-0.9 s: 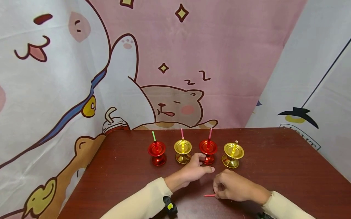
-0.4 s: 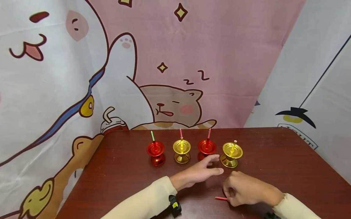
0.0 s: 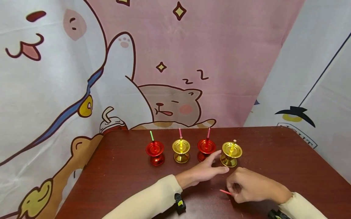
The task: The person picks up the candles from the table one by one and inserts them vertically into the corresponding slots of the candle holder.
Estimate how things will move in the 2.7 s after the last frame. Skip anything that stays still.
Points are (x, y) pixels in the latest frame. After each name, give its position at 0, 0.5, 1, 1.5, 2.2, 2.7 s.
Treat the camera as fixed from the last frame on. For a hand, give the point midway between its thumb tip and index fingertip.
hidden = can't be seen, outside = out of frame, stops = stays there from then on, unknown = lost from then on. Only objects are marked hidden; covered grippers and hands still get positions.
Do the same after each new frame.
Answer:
thin red candle: (226, 192) (237, 173) (242, 144) (240, 133) (238, 134) (237, 135)
left hand: (229, 160) (234, 156) (235, 151) stops
right hand: (238, 196) (246, 179) (248, 151) (243, 137) (241, 138) (241, 139)

